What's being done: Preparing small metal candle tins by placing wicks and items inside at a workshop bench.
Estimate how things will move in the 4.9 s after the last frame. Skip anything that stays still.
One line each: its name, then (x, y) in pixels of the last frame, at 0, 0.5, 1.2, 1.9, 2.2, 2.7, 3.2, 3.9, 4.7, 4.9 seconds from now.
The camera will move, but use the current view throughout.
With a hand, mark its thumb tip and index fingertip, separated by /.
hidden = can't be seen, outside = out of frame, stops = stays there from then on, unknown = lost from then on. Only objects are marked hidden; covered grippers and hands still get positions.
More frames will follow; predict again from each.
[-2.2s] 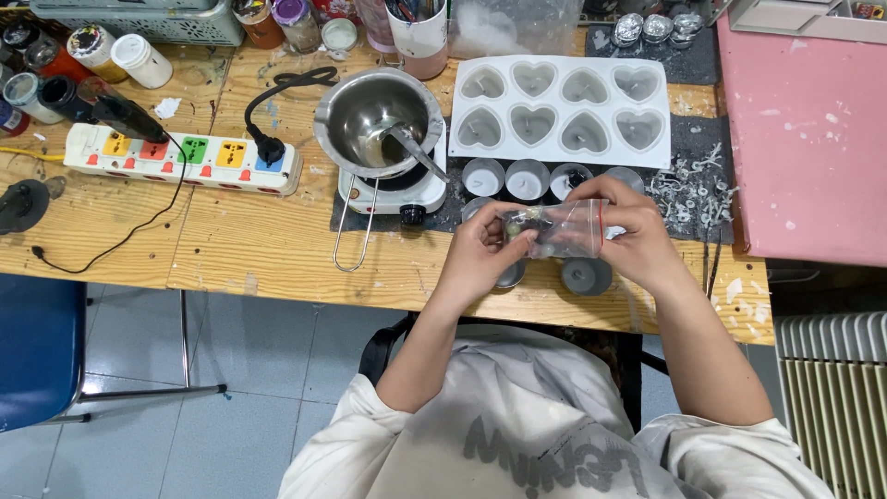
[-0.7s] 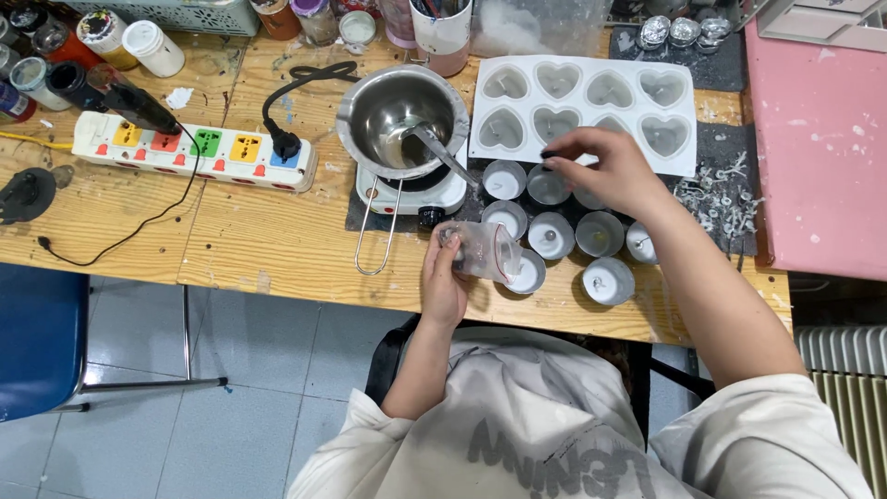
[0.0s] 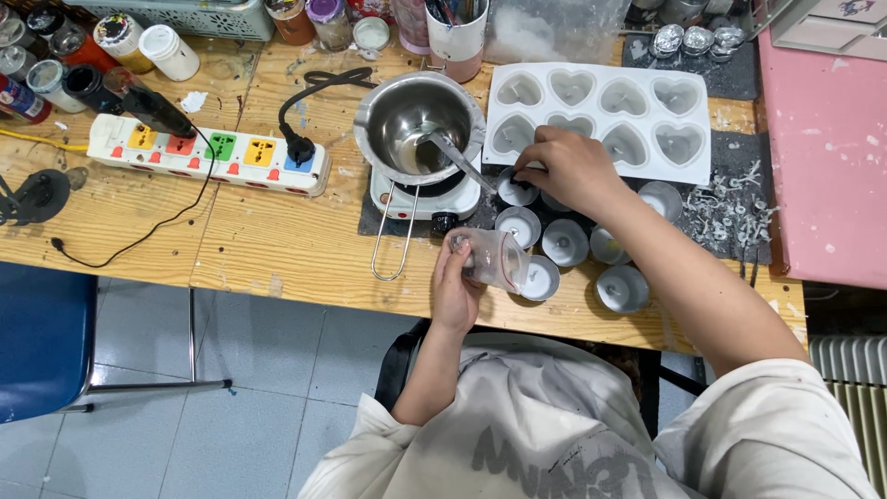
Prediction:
clear zip bag of beads: (489, 258) (509, 269) (510, 268) (530, 242) (568, 239) (569, 247) (571, 239) (545, 233) (529, 251) (528, 249)
yellow bead: hidden hidden hidden hidden hidden hidden (552, 231) (639, 221) (610, 246) (611, 248)
left hand: (463, 246)/(468, 235) (484, 249)/(490, 242) (483, 249)/(489, 240) (503, 247)/(498, 219) (533, 245)/(534, 226) (541, 253)/(546, 235) (536, 236)/(536, 236) (519, 233)/(503, 228) (506, 250)/(493, 243) (504, 250)/(492, 242)
right hand: (523, 180)/(524, 169) (544, 194)/(534, 190) (542, 194)/(530, 192) (600, 239)/(600, 225) (606, 248)/(585, 228) (576, 258)/(566, 236) (575, 253)/(563, 225) (634, 235)/(644, 214) (636, 267)/(611, 249) (632, 265)/(610, 254)

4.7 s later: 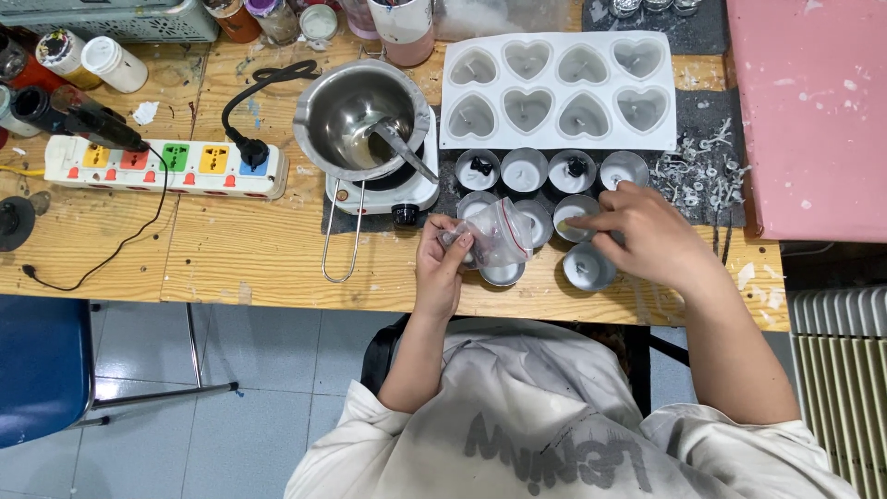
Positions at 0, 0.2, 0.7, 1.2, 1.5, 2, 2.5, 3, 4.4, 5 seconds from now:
clear zip bag of beads: (491, 234) (490, 232) (498, 226) (552, 230) (564, 233) (558, 231) (557, 230) (530, 217) (476, 231) (476, 232)
dark green stone piece: hidden hidden hidden hidden hidden hidden hidden (593, 214) (526, 164) (529, 166)
left hand: (467, 236)/(454, 230) (465, 236)/(453, 230) (469, 229)/(457, 223) (525, 225)/(515, 209) (528, 243)/(517, 189) (537, 252)/(525, 192) (529, 245)/(520, 194) (504, 234)/(494, 190) (452, 241)/(445, 210) (453, 241)/(446, 210)
right hand: (598, 240)/(573, 224) (594, 239)/(572, 229) (623, 218)/(608, 195) (590, 244)/(574, 216) (590, 250)/(577, 227) (570, 245)/(561, 223) (564, 245)/(562, 224) (613, 209)/(618, 203) (535, 171)/(541, 164) (547, 179)/(540, 175)

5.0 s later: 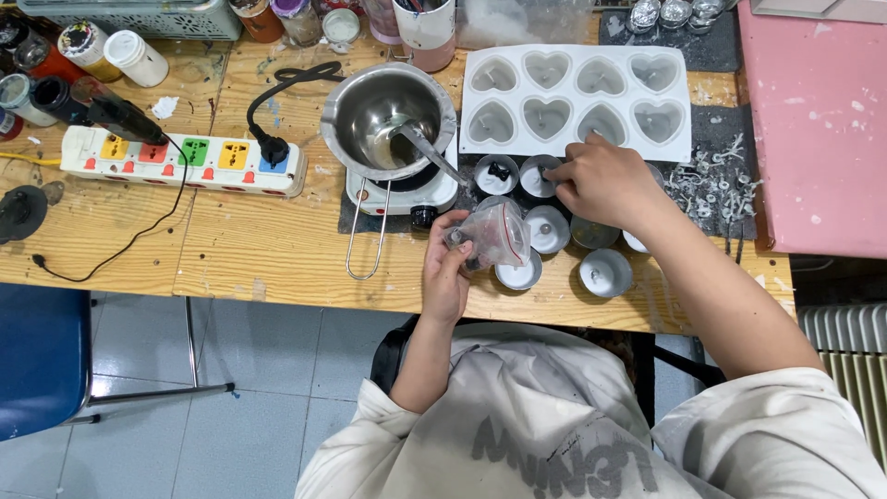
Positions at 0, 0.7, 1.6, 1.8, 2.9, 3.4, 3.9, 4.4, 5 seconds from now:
clear zip bag of beads: (492, 236) (495, 230) (505, 243) (505, 239) (463, 228) (467, 234) (466, 235) (466, 234) (479, 219)
gray-green bead: hidden hidden hidden hidden (554, 204) (505, 200) (505, 213) (506, 213) hidden
left hand: (469, 244)/(463, 213) (475, 237)/(465, 214) (501, 256)/(484, 217) (500, 252)/(483, 213) (449, 237)/(457, 218) (448, 238)/(461, 222) (447, 238)/(464, 224) (448, 238)/(461, 223) (457, 228)/(467, 227)
right hand: (564, 187)/(555, 182) (562, 194)/(567, 180) (540, 261)/(531, 249) (539, 261)/(523, 246) (558, 215)/(548, 194) (519, 218)/(508, 201) (531, 227)/(514, 219) (526, 224)/(518, 221) (542, 197)/(534, 186)

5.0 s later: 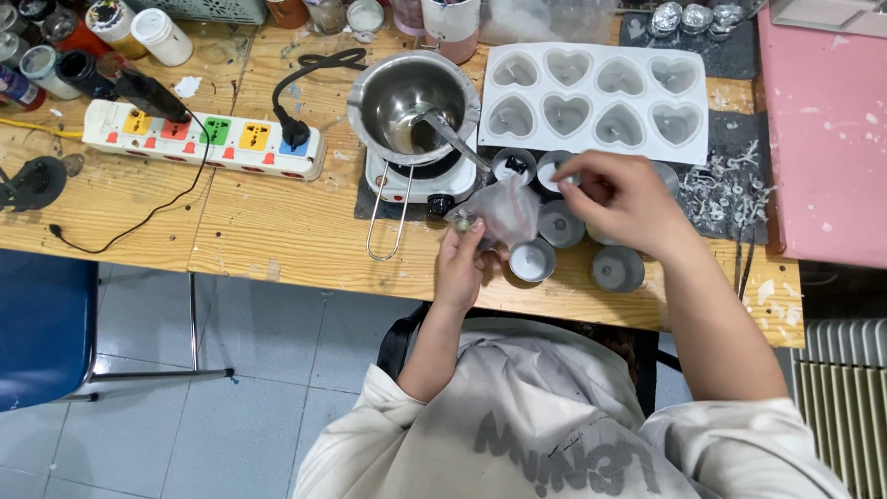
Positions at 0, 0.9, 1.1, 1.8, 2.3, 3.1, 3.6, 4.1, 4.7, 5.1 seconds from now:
clear zip bag of beads: (499, 213) (531, 220) (531, 227) (530, 238) (538, 246) (506, 208) (503, 205) (503, 203) (518, 218) (522, 229)
light green bead: hidden hidden hidden (497, 244) (484, 235) (466, 224) (466, 221) (466, 219) (485, 240) (486, 236)
left hand: (477, 221)/(486, 221) (497, 231)/(515, 224) (497, 234)/(510, 227) (511, 244)/(520, 231) (515, 250)/(519, 209) (477, 228)/(485, 211) (476, 223)/(487, 209) (476, 222)/(489, 214) (502, 235)/(496, 207) (506, 237)/(510, 213)
right hand: (566, 193)/(559, 181) (579, 229)/(568, 208) (571, 241)/(556, 228) (540, 251)/(531, 234) (541, 264)/(532, 245) (586, 244)/(590, 234) (537, 253)/(538, 246) (534, 252)/(540, 242) (550, 237)/(535, 221) (539, 245)/(527, 230)

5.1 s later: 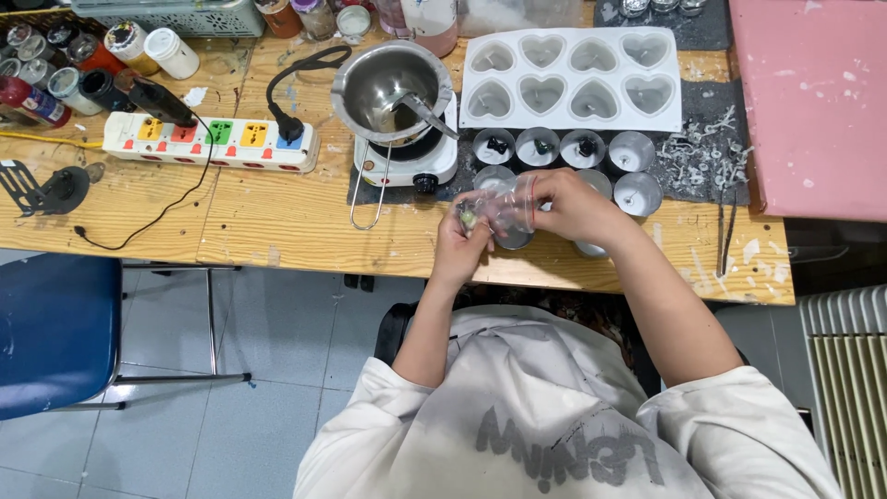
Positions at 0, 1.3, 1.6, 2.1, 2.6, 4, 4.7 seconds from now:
clear zip bag of beads: (500, 208) (489, 185) (490, 186) (488, 185) (495, 188) (607, 203) (610, 223)
light green bead: (467, 218) (452, 208) (454, 206) (454, 206) (456, 207) (569, 183) (581, 204)
left hand: (488, 219)/(490, 195) (470, 198)/(479, 201) (472, 198)/(483, 200) (473, 196)/(483, 202) (473, 198)/(482, 200) (556, 196)/(560, 187) (567, 210)/(566, 207)
right hand: (515, 220)/(503, 207) (535, 257)/(525, 239) (536, 257)/(525, 243) (532, 247)/(521, 239) (552, 219)/(543, 205) (602, 212)/(595, 191) (600, 229)/(597, 211)

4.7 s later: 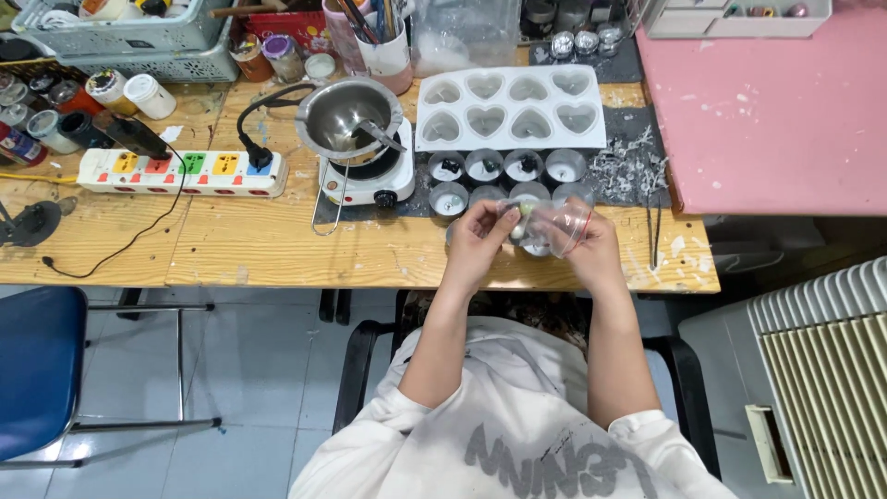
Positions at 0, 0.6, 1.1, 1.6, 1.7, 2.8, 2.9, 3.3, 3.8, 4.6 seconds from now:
clear zip bag of beads: (552, 225) (541, 219) (542, 204) (524, 179) (511, 178) (521, 179) (521, 179) (524, 178) (542, 180) (552, 160)
light green bead: (525, 209) (523, 204) (527, 194) (580, 178) (568, 210) (556, 228) (557, 229) (557, 227) (558, 225) (546, 228)
left hand: (513, 215)/(513, 213) (513, 210)/(514, 208) (517, 206)/(507, 200) (496, 185)/(486, 185) (484, 188)/(473, 187) (487, 190)/(477, 187) (488, 189)/(478, 187) (490, 189)/(480, 187) (513, 190)/(503, 186) (516, 170)/(516, 170)
right hand: (544, 230)/(539, 214) (536, 219)/(532, 198) (533, 204)/(535, 188) (581, 194)/(582, 181) (575, 223)/(576, 209) (568, 254)/(562, 242) (569, 255)/(559, 239) (569, 251)/(555, 218) (568, 255)/(558, 227) (597, 172)/(600, 157)

